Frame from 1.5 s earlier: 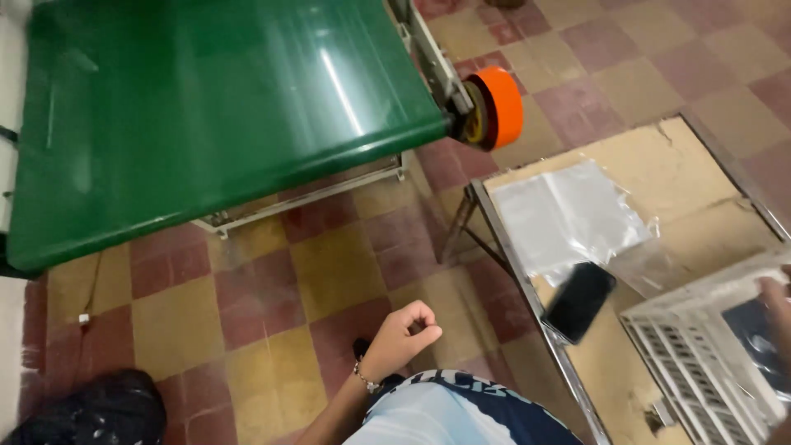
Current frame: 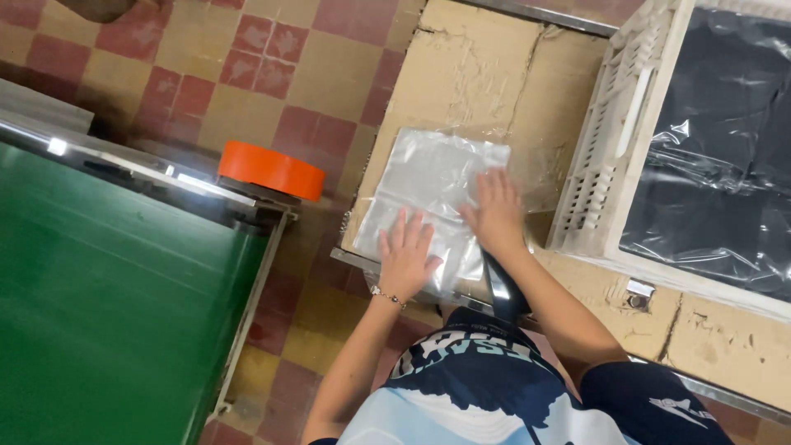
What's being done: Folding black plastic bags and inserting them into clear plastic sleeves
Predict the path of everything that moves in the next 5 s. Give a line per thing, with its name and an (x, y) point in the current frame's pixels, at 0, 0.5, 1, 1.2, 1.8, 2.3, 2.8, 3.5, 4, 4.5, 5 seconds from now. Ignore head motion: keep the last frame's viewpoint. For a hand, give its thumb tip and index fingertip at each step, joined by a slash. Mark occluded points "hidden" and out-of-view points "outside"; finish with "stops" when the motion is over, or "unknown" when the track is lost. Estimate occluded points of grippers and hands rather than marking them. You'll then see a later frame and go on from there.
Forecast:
black plastic bag stack: hidden hidden hidden hidden outside outside (68, 404) (39, 428) outside (91, 350) (96, 345)
left hand: (439, 261)/(430, 228) (434, 251)/(428, 218) (436, 236)/(432, 203) (361, 282)/(347, 261) outside outside outside outside/(159, 442) outside (88, 408)/(103, 412) (97, 413)/(114, 412)
right hand: (465, 209)/(478, 177) (497, 166)/(508, 141) (462, 172)/(471, 148) (359, 258)/(358, 245) (217, 397)/(182, 386) (183, 391)/(155, 365) (178, 327)/(183, 292) (162, 367)/(156, 341) (159, 336)/(162, 339) (82, 285)/(94, 262) (69, 292)/(83, 262)

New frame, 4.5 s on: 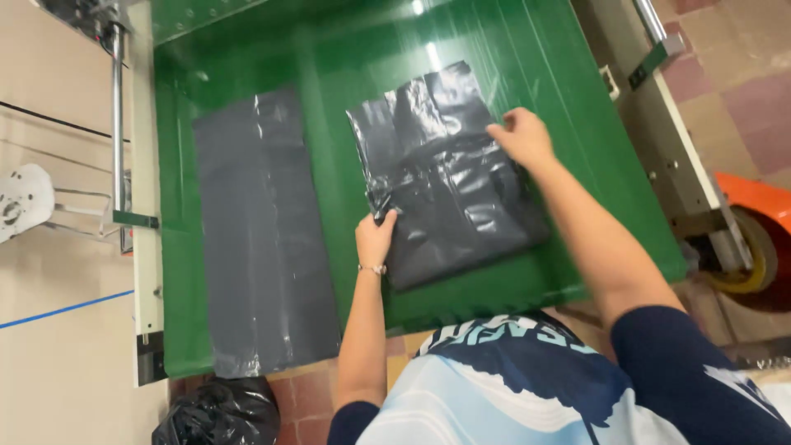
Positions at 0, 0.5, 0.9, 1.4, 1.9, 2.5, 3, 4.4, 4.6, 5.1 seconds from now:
black plastic bag stack: (447, 179) (436, 173) (436, 174) (445, 210) (449, 213) (453, 214) (479, 224) (471, 222) stops
black plastic bag stack: (266, 229) (266, 229) (266, 229) (266, 229) (266, 229) (266, 229) (266, 229) (262, 224) (259, 203) (289, 187)
left hand: (392, 209)/(389, 220) (376, 211)/(379, 221) (371, 202)/(364, 220) (366, 198)/(368, 203) (465, 217)/(447, 186) (431, 276)/(425, 281) (425, 196)/(442, 228) (242, 360)/(232, 332) (195, 282)/(198, 279) (221, 213)/(224, 216)
right hand: (488, 127)/(508, 119) (448, 110)/(472, 98) (449, 108)/(456, 66) (521, 214)/(510, 215) (434, 202)/(433, 171) (447, 283)/(430, 251) (521, 263)/(515, 266) (318, 330)/(309, 316) (308, 254)/(305, 246) (287, 127)/(290, 116)

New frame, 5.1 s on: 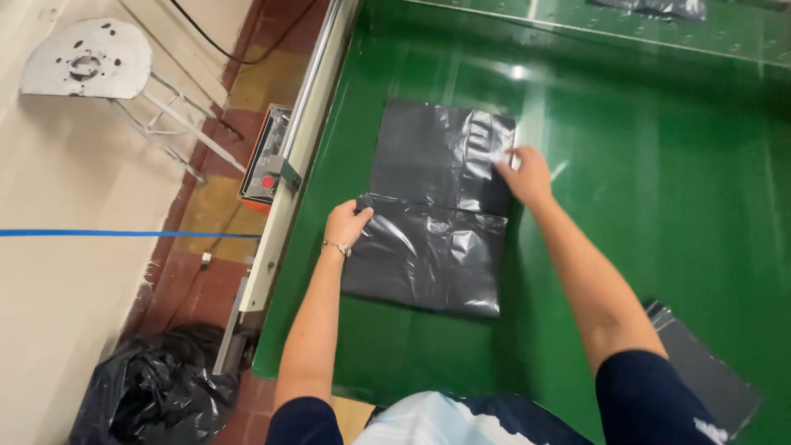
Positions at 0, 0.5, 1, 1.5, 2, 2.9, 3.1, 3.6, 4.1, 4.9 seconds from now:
black plastic bag stack: (433, 208) (435, 209) (432, 210) (425, 245) (431, 222) (435, 197) stops
left hand: (374, 211)/(369, 213) (366, 210)/(367, 214) (364, 206)/(360, 208) (361, 200)/(361, 200) (357, 193)/(355, 199) (360, 213)/(357, 209) (364, 214)/(359, 210) (366, 213)/(360, 213) (356, 215)/(351, 212) (366, 200)/(372, 208)
right hand: (498, 163)/(506, 153) (491, 141)/(505, 127) (490, 142)/(497, 128) (488, 293)/(474, 280) (510, 148)/(514, 144) (378, 207)/(383, 201) (372, 219)/(375, 215) (366, 222)/(372, 219) (371, 222)/(374, 221) (349, 289)/(352, 283)

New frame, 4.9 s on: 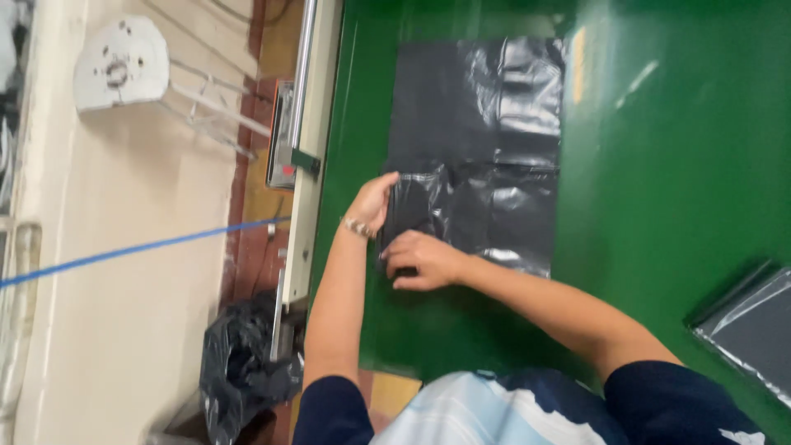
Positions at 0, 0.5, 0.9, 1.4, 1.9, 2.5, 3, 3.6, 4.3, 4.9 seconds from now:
black plastic bag stack: (473, 163) (475, 161) (475, 155) (475, 155) (477, 165) (479, 173) (480, 209) (469, 222) (476, 232) (498, 268)
left hand: (401, 175)/(410, 182) (372, 157)/(418, 184) (360, 151)/(410, 176) (358, 150)/(407, 176) (383, 154)/(426, 175) (453, 203)/(461, 198) (375, 154)/(431, 162) (471, 207)/(465, 169) (428, 288)/(421, 287) (451, 236)/(443, 233)
right hand: (389, 285)/(392, 277) (397, 275)/(407, 273) (399, 268)/(410, 269) (400, 274)/(412, 272) (480, 215)/(475, 207) (525, 95)/(558, 47) (537, 173)/(532, 154) (464, 245)/(474, 198) (445, 308)/(439, 271) (536, 307)/(530, 293)

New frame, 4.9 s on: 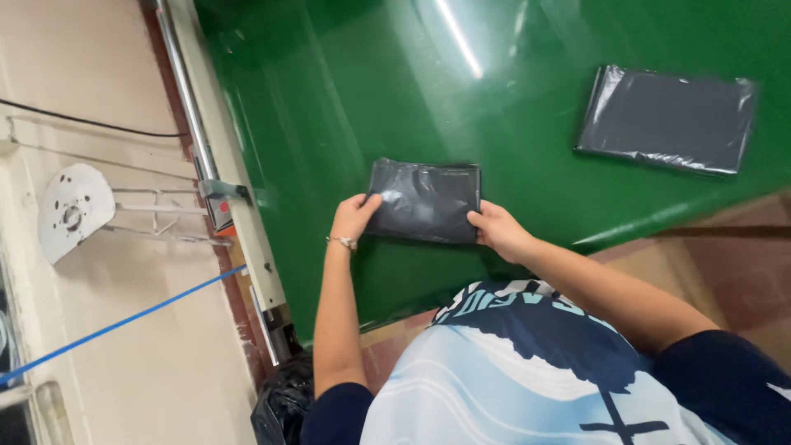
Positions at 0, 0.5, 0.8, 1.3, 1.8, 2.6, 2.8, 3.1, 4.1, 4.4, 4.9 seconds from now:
black plastic bag stack: (424, 201) (457, 198) (633, 123) (655, 112) (734, 82) outside outside outside outside outside (769, 218)
clear plastic sleeve: hidden hidden hidden hidden hidden outside outside outside outside (661, 80) (540, 146)
left hand: (375, 196)/(372, 201) (422, 203)/(413, 201) (560, 122)/(538, 116) (611, 97)/(585, 93) (722, 61)/(693, 46) outside outside outside outside/(744, 9) (617, 27)/(619, 12) (592, 183)/(570, 167)
right hand: (464, 212)/(457, 206) (488, 204)/(489, 194) (683, 124)/(694, 113) (706, 109)/(722, 109) (776, 105)/(759, 109) outside outside outside outside outside (782, 212)/outside

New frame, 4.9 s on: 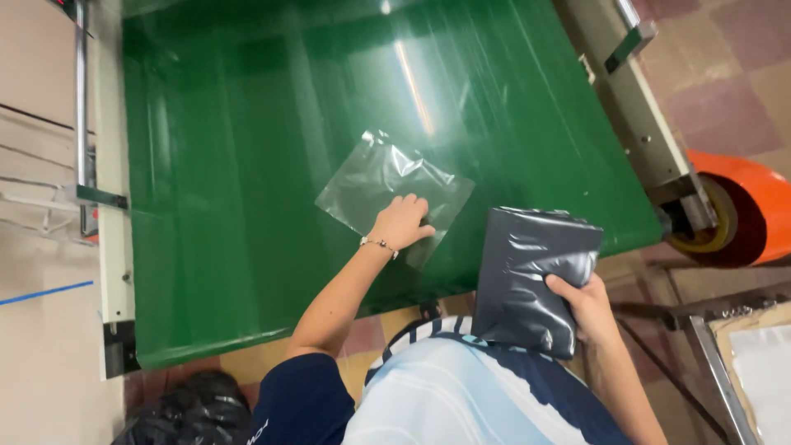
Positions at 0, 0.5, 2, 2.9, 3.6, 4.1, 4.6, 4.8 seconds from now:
black plastic bag stack: (535, 281) (488, 264) (447, 252) (447, 243) (589, 278) outside outside outside
clear plastic sleeve: (393, 195) (391, 194) (395, 193) (435, 223) (596, 279) outside outside outside
left hand: (433, 234)/(419, 218) (428, 220)/(422, 219) (464, 225)/(466, 218) (416, 287)/(410, 285) (497, 278)/(487, 258) unknown
right hand: (541, 276)/(552, 269) (495, 256)/(502, 246) (463, 230)/(466, 213) (493, 254)/(499, 259) (621, 312)/(655, 242) outside outside outside

